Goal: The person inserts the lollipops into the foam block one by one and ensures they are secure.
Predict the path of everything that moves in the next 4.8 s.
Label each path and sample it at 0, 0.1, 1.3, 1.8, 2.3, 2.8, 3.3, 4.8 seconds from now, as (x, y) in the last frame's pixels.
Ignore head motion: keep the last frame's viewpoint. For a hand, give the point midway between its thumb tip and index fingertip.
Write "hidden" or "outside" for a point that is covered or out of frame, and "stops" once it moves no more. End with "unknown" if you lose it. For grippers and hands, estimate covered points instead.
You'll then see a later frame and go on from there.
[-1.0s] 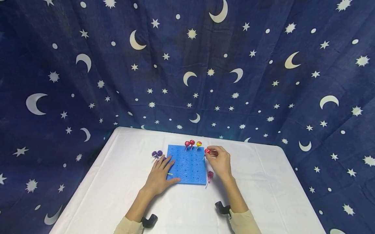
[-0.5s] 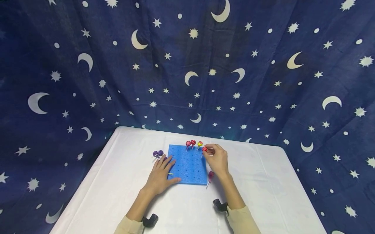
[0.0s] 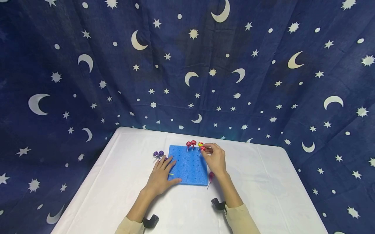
right hand: (204, 149) (203, 149) (201, 149) (202, 149) (206, 154) (210, 165) (211, 172) (214, 174)

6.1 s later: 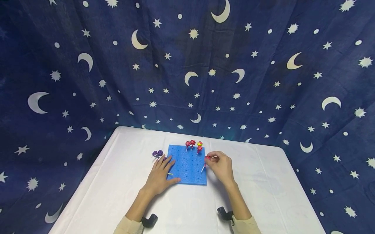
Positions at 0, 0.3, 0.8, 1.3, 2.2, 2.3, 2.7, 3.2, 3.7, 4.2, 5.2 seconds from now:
red lollipop: (207, 159) (206, 157) (203, 155) (200, 152) (197, 148) stops
right hand: (208, 159) (206, 157) (204, 155) (201, 152) (198, 147) (198, 147) (197, 147) (196, 147) (196, 148) (196, 148) (201, 168)

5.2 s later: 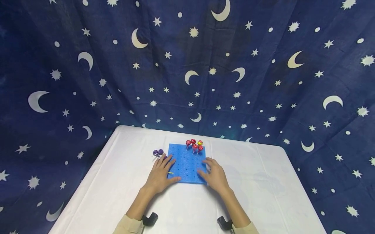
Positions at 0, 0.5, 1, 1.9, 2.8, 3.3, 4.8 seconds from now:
purple lollipop: (161, 152) (161, 152) (161, 152) (163, 153) (162, 149) (164, 145) (172, 136)

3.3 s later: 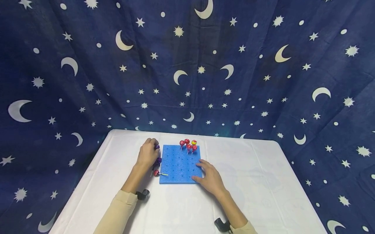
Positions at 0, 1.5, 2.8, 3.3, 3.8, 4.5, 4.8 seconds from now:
purple lollipop: (157, 147) (165, 137) (167, 141) stops
left hand: (158, 147) (167, 138) (168, 142) (166, 143) (149, 147) (150, 156) (150, 155)

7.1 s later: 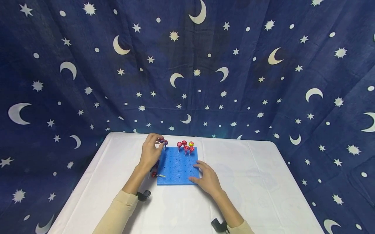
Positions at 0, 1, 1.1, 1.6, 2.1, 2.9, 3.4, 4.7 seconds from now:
purple lollipop: (161, 141) (169, 143) stops
left hand: (163, 141) (171, 144) (171, 144) (171, 145) (172, 146) (172, 146) (172, 146) (168, 147)

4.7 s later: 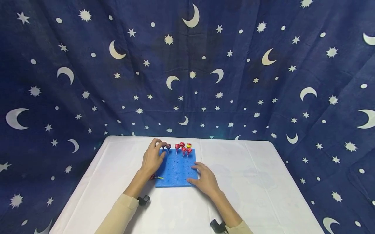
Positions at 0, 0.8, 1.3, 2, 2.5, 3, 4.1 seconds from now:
purple lollipop: hidden hidden (151, 166) (150, 165) (149, 163) (150, 157) (156, 152)
left hand: (166, 149) (155, 159) (152, 166) (151, 168) (151, 164) (152, 158) (158, 152)

